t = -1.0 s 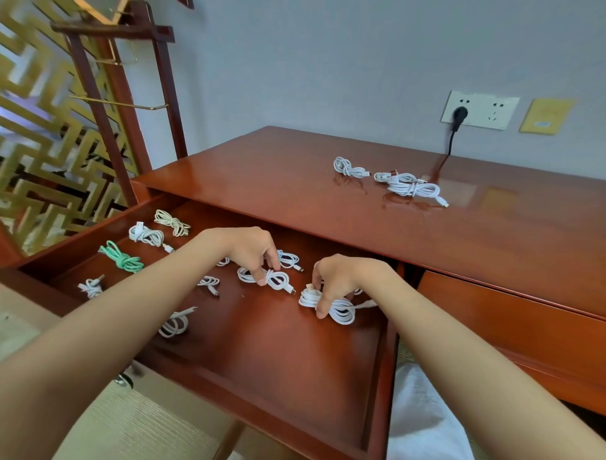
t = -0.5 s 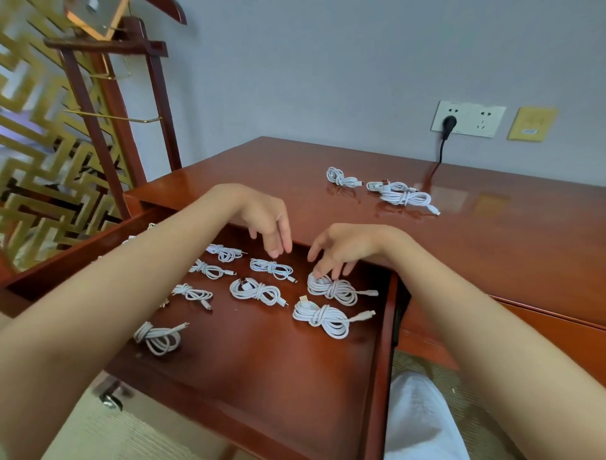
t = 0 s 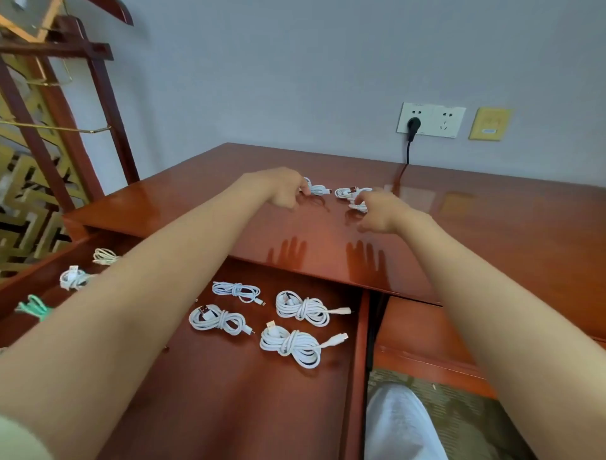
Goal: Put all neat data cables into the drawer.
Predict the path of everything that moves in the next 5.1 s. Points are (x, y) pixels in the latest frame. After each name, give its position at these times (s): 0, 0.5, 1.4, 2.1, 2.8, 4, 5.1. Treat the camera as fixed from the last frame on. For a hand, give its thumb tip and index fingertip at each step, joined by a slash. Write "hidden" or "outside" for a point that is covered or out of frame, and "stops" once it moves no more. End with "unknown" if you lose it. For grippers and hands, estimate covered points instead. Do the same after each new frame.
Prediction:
small white cable bundle: (315, 188) (310, 187) (317, 199) (263, 248) (215, 350) (212, 328) (212, 328)
large white cable bundle: (360, 205) (366, 202) (361, 206) (298, 262) (272, 384) (287, 346) (287, 346)
left hand: (294, 204)/(307, 189) (314, 206)/(318, 194) (311, 207)/(311, 193) (266, 265)/(268, 255) (192, 368)/(224, 346) (311, 209)/(321, 211) (345, 200)/(342, 186)
right hand: (358, 223)/(357, 204) (364, 223)/(365, 197) (366, 223)/(369, 206) (287, 270)/(303, 257) (273, 405)/(269, 365) (358, 220)/(356, 222) (354, 201)/(356, 187)

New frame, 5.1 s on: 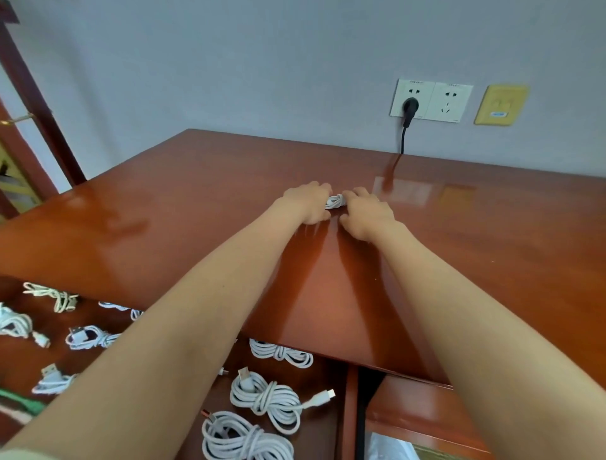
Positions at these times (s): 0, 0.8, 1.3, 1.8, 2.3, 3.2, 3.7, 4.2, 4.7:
slim white cable bundle: (335, 201) (305, 224) (226, 314) outside outside outside outside hidden hidden
wooden drawer with ring pull: (180, 422) (180, 422) (180, 422) (180, 422) (180, 422) (135, 401) (167, 354) (184, 332) (187, 324)
left hand: (330, 211)/(326, 192) (294, 235)/(298, 221) (210, 323)/(219, 299) outside/(156, 449) outside (106, 436)/(157, 384) (145, 405)/(197, 295) (178, 350)/(209, 295) (187, 329)/(216, 289)
right hand: (341, 213)/(343, 193) (315, 227)/(321, 228) (239, 312)/(246, 298) outside outside outside (177, 416)/(197, 313) (201, 359)/(207, 302) (215, 337)/(226, 302)

